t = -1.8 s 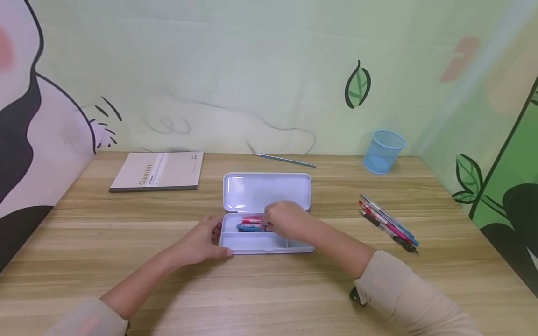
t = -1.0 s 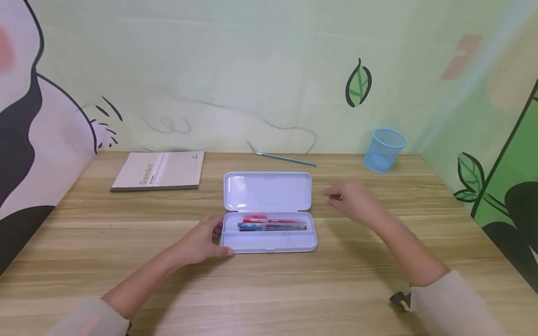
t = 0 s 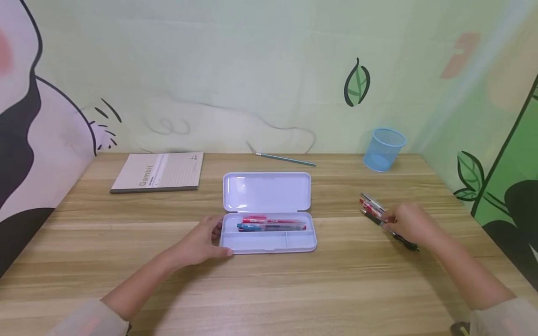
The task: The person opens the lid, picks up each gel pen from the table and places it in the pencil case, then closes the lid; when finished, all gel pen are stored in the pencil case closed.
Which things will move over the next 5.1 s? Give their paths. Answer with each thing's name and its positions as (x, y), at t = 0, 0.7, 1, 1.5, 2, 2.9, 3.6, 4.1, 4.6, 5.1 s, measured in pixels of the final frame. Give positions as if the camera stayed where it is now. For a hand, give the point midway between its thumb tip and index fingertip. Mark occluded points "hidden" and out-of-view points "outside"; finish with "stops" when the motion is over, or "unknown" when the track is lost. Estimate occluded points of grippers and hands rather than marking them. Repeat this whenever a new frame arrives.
black gel pen: (389, 231) (389, 230) (389, 230) (386, 225) (376, 216) (333, 207) (304, 209) (284, 214) (271, 214) (269, 218)
right hand: (370, 220) (371, 222) (371, 223) (367, 219) (358, 210) (320, 204) (294, 206) (275, 211) (265, 211) (261, 214)

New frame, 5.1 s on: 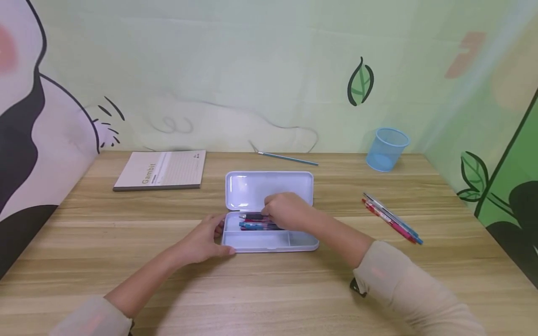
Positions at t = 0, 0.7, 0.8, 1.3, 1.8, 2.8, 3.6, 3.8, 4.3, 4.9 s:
right hand: (263, 213) (264, 216) (264, 215) (267, 212) (296, 196) (370, 198) (371, 213) stops

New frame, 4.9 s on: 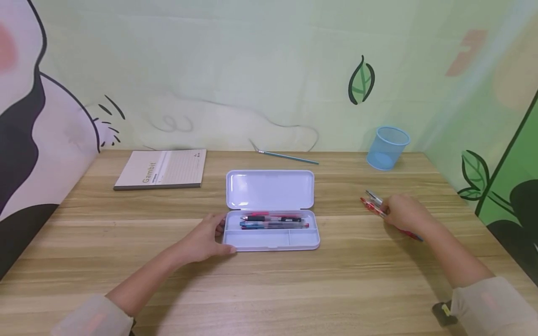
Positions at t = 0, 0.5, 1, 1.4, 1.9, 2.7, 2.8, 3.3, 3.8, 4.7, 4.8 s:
red and pink patterned gel pen: (388, 218) (385, 216) (376, 207) (364, 205) (347, 201) (310, 202) (304, 203) (287, 210) (281, 215) stops
right hand: (370, 212) (368, 209) (359, 204) (350, 201) (335, 198) (301, 198) (296, 199) (280, 205) (275, 209) stops

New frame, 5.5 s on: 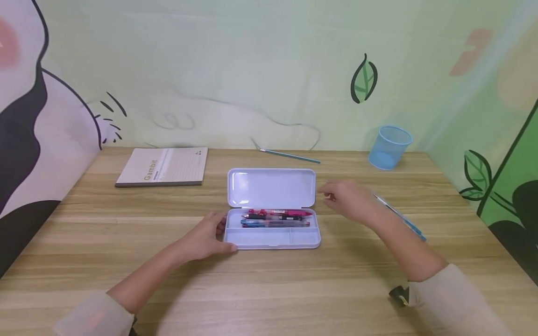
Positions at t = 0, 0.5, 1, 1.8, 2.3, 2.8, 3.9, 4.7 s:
right hand: (314, 195) (351, 192) (376, 197) (377, 205) stops

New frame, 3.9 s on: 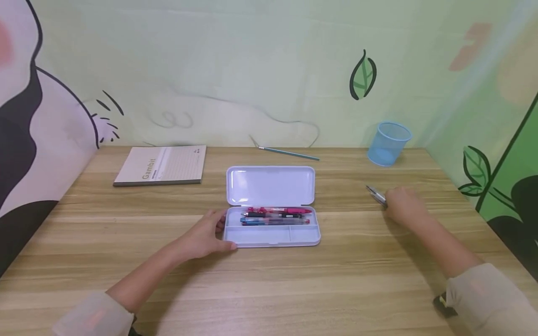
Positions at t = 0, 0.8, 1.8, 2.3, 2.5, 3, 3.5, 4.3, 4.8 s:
clear gel pen with blue clip: (397, 211) (395, 212) (364, 200) (349, 197) (337, 195) (313, 197) (292, 201) (273, 212) (273, 222)
right hand: (378, 206) (376, 203) (346, 196) (332, 194) (322, 193) (299, 195) (281, 199) (265, 210) (264, 217)

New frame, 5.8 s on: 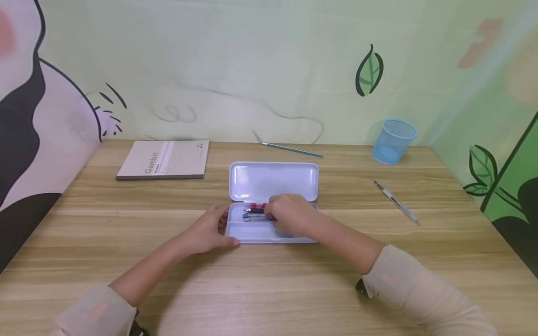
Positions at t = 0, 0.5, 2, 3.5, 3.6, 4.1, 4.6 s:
white and gray gel pen: (397, 202) (397, 202) (397, 202) (397, 200) (397, 198) (396, 194) (389, 189)
right hand: (268, 215) (280, 201) (374, 186) (382, 198) (382, 197) (379, 190) (372, 187)

